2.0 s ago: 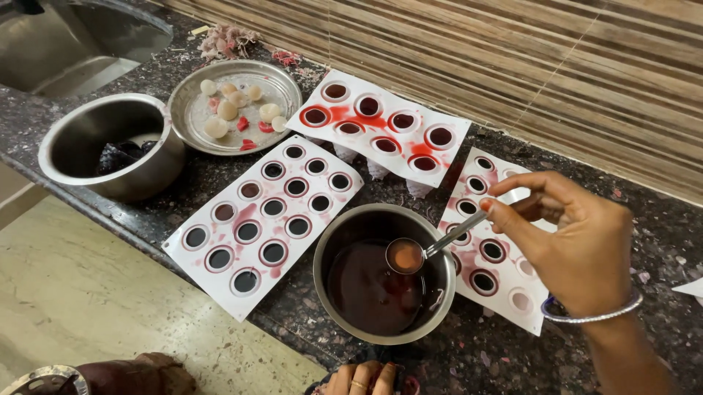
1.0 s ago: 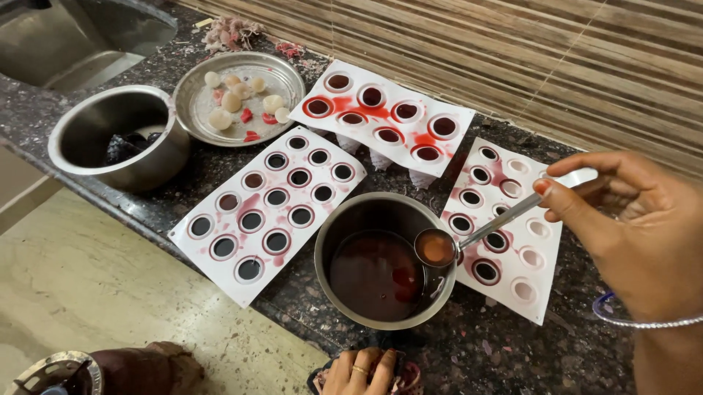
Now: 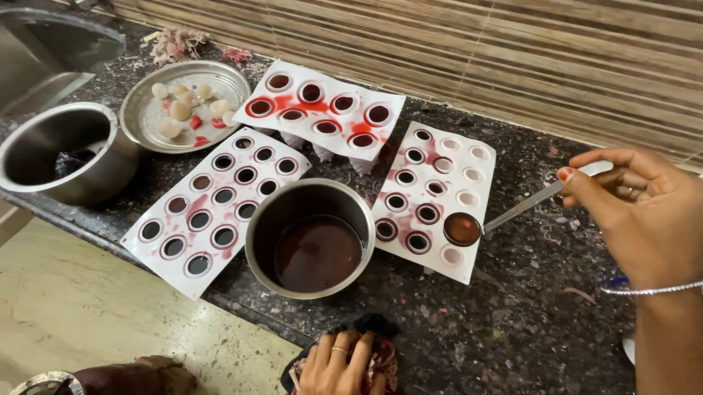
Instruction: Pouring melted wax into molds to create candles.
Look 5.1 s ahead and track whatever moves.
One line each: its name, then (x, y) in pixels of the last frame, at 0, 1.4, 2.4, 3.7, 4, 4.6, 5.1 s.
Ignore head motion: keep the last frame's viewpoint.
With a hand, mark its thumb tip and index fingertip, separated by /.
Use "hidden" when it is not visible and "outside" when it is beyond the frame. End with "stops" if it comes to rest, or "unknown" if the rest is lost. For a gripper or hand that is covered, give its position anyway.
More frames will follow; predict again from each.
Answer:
small steel measuring spoon: (518, 208) (521, 220) (502, 234) (462, 276) (468, 269) (332, 229) (322, 232)
left hand: (376, 371)/(365, 334) (394, 360)/(383, 328) (395, 359)/(381, 325) (392, 372)/(379, 332) (396, 376)/(382, 340) (387, 357)/(378, 352) (384, 355)/(375, 349)
right hand: (565, 173)/(575, 159) (554, 194)/(559, 178) (520, 234)/(525, 216) (445, 339)/(440, 322) (490, 287)/(491, 281) (371, 225)/(371, 213) (343, 236)/(342, 220)

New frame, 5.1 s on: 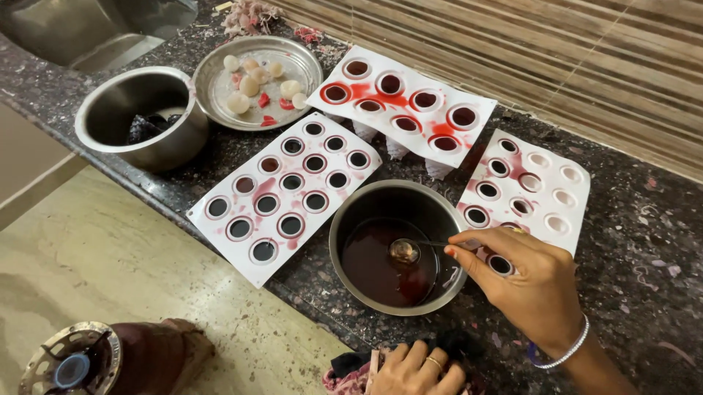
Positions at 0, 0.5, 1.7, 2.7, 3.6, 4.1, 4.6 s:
small steel measuring spoon: (429, 245) (448, 241) (530, 234) (696, 268) (686, 291) (670, 294) (643, 297)
left hand: (456, 380)/(445, 370) (454, 378)/(443, 373) (456, 378)/(444, 375) outside/(466, 366) outside/(476, 366) outside/(477, 369) outside/(475, 363)
right hand: (453, 254)/(456, 236) (491, 221)/(489, 210) (603, 196)/(602, 190) outside outside outside (670, 303)/(680, 296)

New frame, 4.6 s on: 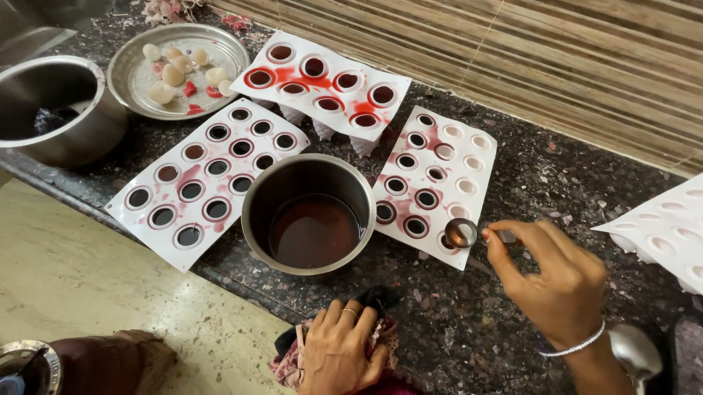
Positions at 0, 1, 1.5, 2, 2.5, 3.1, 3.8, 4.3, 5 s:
small steel measuring spoon: (475, 233) (445, 243) (435, 248) (461, 251) (482, 251) (491, 239) (321, 204) (319, 213) (329, 214)
left hand: (380, 348)/(369, 313) (372, 352)/(365, 314) (378, 348)/(366, 317) (377, 329)/(366, 324) (371, 331)/(363, 326) stops
right hand: (492, 235)/(498, 228) (423, 271)/(428, 265) (398, 300)/(403, 289) (434, 305)/(439, 296) (498, 281)/(504, 270) (520, 255)/(526, 250) (350, 215)/(350, 203) (334, 225)/(334, 213) (360, 202)/(360, 191)

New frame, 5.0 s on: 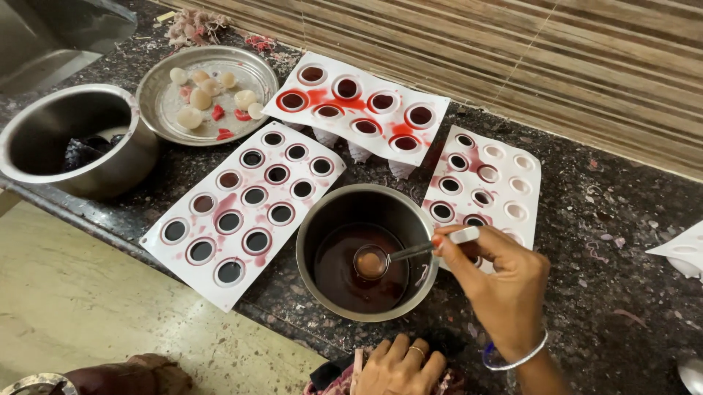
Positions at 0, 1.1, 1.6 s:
small steel measuring spoon: (409, 252) (632, 230) (604, 251)
left hand: (433, 368)/(424, 363) (441, 393)/(431, 351) (443, 391)/(431, 352)
right hand: (443, 240)/(441, 228) outside (669, 234)/(668, 228)

